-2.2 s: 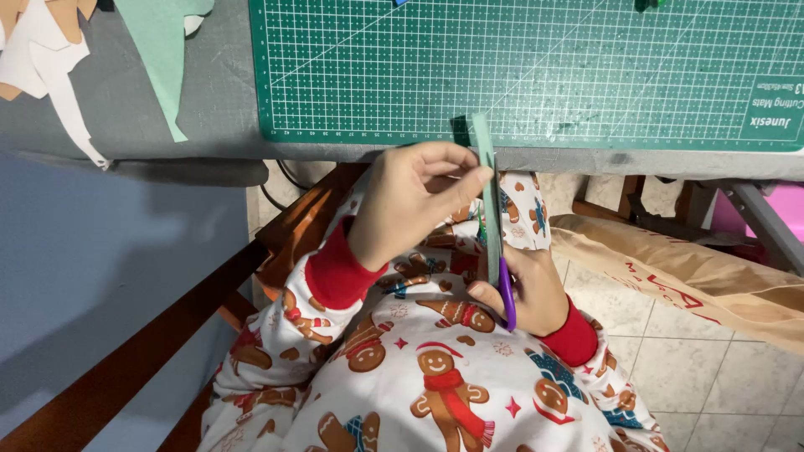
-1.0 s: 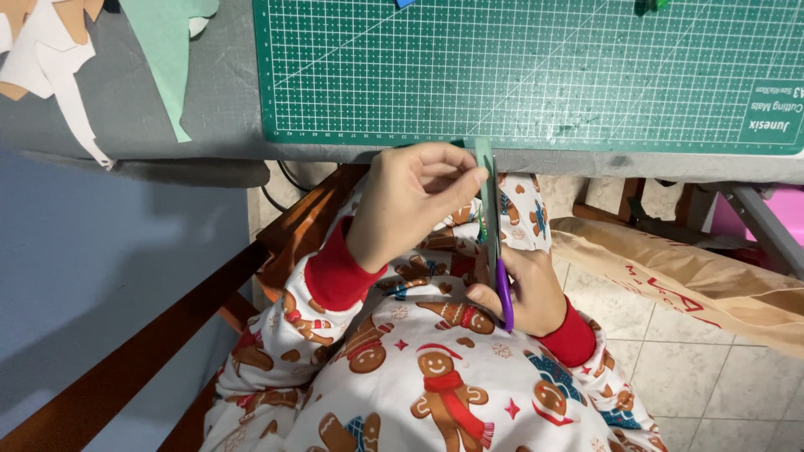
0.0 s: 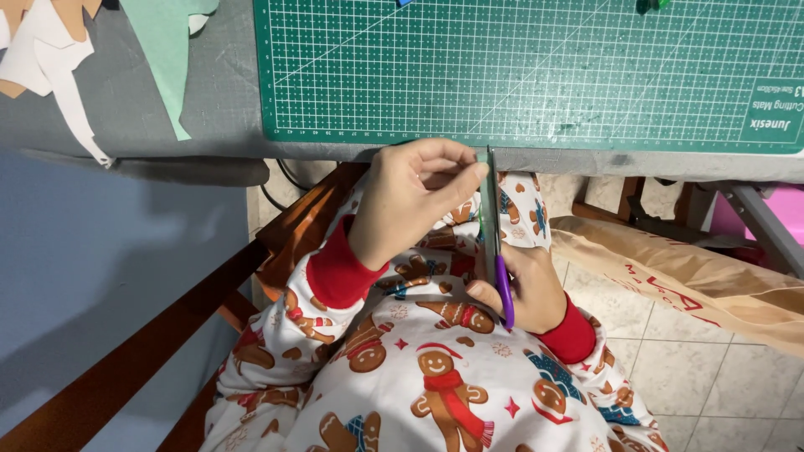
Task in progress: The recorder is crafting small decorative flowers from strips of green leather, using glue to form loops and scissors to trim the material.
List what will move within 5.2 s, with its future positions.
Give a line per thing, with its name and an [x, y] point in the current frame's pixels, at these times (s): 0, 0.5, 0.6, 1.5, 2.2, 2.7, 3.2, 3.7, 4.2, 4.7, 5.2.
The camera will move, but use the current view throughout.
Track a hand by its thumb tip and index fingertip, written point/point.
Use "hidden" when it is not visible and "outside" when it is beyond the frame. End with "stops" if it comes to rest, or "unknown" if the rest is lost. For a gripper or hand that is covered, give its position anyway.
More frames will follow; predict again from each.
purple-handled scissors: [498, 244] [501, 241] [501, 242] [518, 238] [698, 156] [750, 53] [759, 51] stops
light green leather strip: [487, 211] [493, 219] [492, 219] [481, 233] [429, 187] [520, 38] [472, 34] [542, 15] [530, 18] [538, 7] hidden
green scalloped leather bow: hidden hidden hidden hidden hidden hidden outside outside outside [549, 87] [534, 87]
left hand: [478, 171]/[480, 168] [483, 184]/[482, 187] [482, 184]/[482, 187] [479, 188]/[480, 186] [421, 182]/[422, 163] outside [420, 65]/[422, 45] [499, 111]/[495, 31] [495, 114]/[487, 37] [472, 65]/[500, 33] outside
right hand: [467, 288]/[493, 283] [467, 289]/[489, 279] [467, 286]/[488, 280] [481, 283]/[503, 275] [702, 215]/[723, 151] outside [561, 85]/[539, 57] outside outside [549, 110]/[558, 49] outside

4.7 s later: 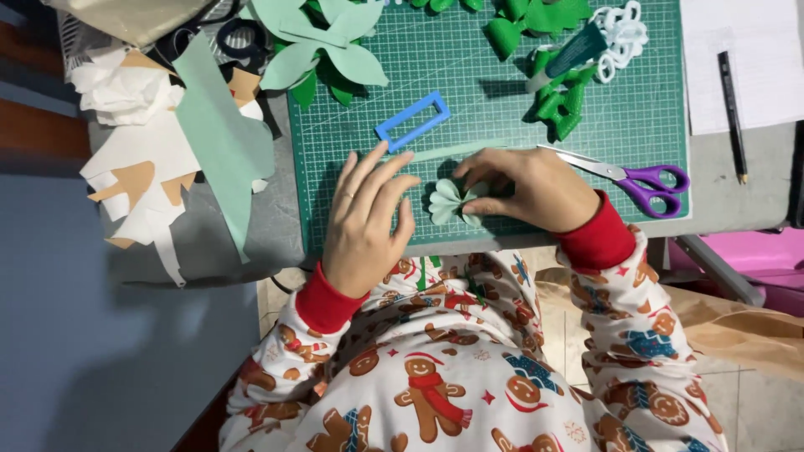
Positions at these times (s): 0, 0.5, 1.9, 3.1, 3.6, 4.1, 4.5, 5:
light green leather strip: [446, 152] hidden [412, 166] stops
green scalloped leather bow: [457, 202] [449, 203] [447, 201] [436, 201] stops
teal glue tube: [573, 54] [548, 57] [531, 187] [495, 199] [494, 198] [495, 202] stops
left hand: [407, 194]/[419, 175] [523, 92]/[518, 53] [480, 281]/[457, 208] stops
right hand: [467, 213]/[463, 176] [554, 38]/[571, 25] [550, 177]/[547, 172] [494, 190]/[501, 188] [492, 192]/[501, 191] [493, 195]/[501, 196] [490, 200]/[500, 199] [493, 204]/[502, 199]

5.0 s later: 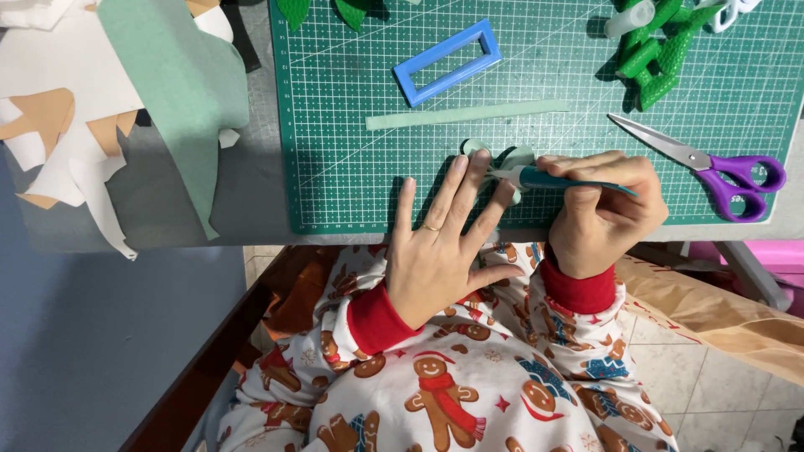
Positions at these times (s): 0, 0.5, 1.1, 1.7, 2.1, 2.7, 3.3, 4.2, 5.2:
green scalloped leather bow: [495, 168] [494, 168] [495, 169] [496, 170] [497, 171] [498, 170] [509, 166] [544, 195] [544, 195]
teal glue tube: [563, 181] [566, 182] [569, 182] [574, 185] [574, 187] [627, 156] outside [717, 12] [717, 12]
white elastic hair tie: hidden hidden hidden hidden hidden hidden hidden outside [554, 162]
left hand: [529, 267]/[510, 182] [527, 265]/[510, 184] [529, 265]/[513, 182] [531, 266]/[516, 182] [531, 266]/[516, 180] [532, 264]/[517, 180] [534, 276]/[517, 191] [490, 239]/[497, 218] [531, 164]/[543, 144]
right hand: [581, 184]/[585, 175] [583, 181]/[588, 175] [591, 178]/[595, 176] [596, 181]/[600, 179] [595, 190]/[600, 182] [680, 152]/[688, 153] outside outside [558, 178]/[588, 151]

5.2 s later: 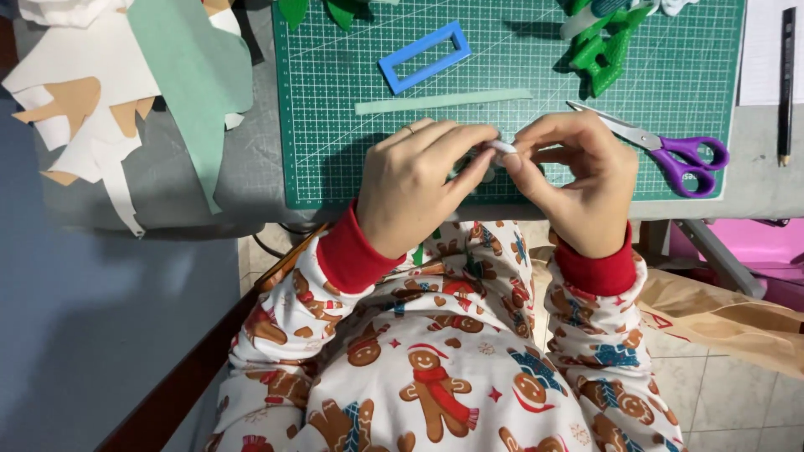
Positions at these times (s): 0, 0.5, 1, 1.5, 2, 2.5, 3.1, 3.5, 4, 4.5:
green scalloped leather bow: [481, 166] [481, 166] [481, 166] [454, 140] [455, 138] [467, 136] [453, 137] [464, 139] [467, 139] [471, 144]
white elastic hair tie: [502, 146] [493, 154] [488, 150] [471, 148] stops
left hand: [483, 149]/[490, 129] [469, 143]/[478, 132] [462, 152]/[467, 140] [453, 142]/[452, 140] [452, 144]/[452, 144] [453, 140]/[458, 137] [455, 155]/[461, 150] [463, 149]/[463, 130] [447, 151]/[453, 140] [450, 152]/[451, 138]
right hand: [509, 161]/[530, 135] [503, 171]/[523, 149] [489, 160]/[521, 137] [474, 144]/[506, 139] [475, 144]/[503, 137] [481, 150]/[500, 122] [479, 151]/[496, 114] [482, 154]/[497, 109] [483, 146]/[491, 111] [480, 144]/[477, 123]

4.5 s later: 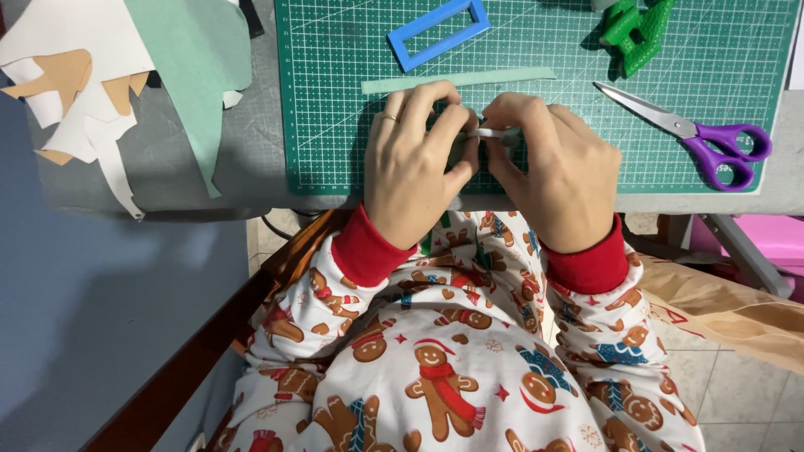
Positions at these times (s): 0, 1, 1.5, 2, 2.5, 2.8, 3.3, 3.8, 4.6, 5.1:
right hand: [499, 131]/[497, 108] [494, 126]/[508, 93] [495, 135]/[522, 98] [494, 137]/[521, 101] [490, 139]/[524, 102] [493, 132]/[524, 100] [493, 135]/[524, 94] [493, 136]/[521, 96] stops

